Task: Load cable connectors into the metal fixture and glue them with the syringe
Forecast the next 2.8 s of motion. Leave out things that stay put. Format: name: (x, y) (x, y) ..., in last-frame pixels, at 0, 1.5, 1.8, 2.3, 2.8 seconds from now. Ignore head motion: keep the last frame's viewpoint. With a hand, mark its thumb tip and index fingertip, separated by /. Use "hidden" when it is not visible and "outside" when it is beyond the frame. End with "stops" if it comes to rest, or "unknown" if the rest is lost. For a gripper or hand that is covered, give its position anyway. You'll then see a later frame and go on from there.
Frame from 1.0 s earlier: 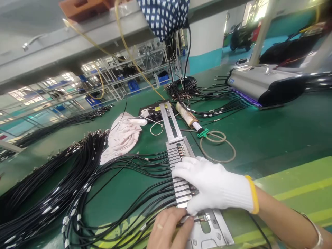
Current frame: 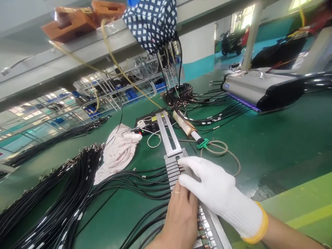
left hand: (190, 199)/(201, 178) (184, 201)/(196, 181) (178, 186)/(181, 174) (178, 186)/(181, 174) (184, 180)/(179, 166)
right hand: (186, 174)/(180, 163) (187, 171)/(182, 163) (191, 163)/(188, 159) (190, 165)/(186, 163) (199, 148)/(199, 139)

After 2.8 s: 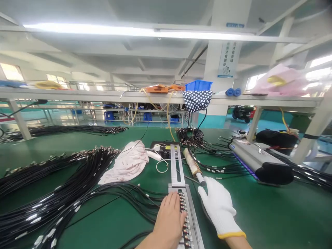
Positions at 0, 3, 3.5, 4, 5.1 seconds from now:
glue syringe with white label and green cap: (201, 179) (220, 186) (218, 182) (216, 183) (214, 183)
right hand: (203, 189)/(204, 181) (222, 179)/(212, 178) (209, 178)/(208, 180) (208, 178)/(211, 181) (206, 178)/(209, 181)

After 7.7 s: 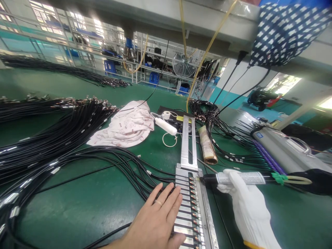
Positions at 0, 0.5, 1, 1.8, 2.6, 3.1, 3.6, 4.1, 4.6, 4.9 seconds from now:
left hand: (177, 233)/(184, 198) (176, 233)/(184, 198) (177, 232)/(183, 198) (180, 233)/(185, 199) (181, 234)/(185, 199) (181, 234)/(184, 199) (182, 234)/(184, 199) stops

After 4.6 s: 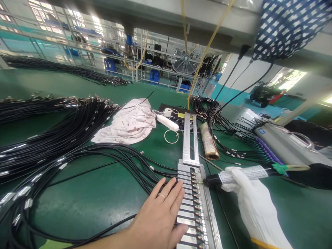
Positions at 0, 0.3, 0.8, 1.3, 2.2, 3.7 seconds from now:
right hand: (229, 167)/(228, 169) (229, 167)/(229, 168) (236, 168)/(233, 167) (230, 169)/(228, 169) stops

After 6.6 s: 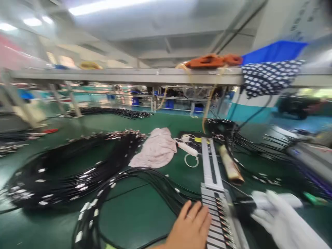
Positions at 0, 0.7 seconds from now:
glue syringe with white label and green cap: (271, 201) (279, 198)
right hand: (257, 189)/(252, 185) (265, 187)/(261, 194)

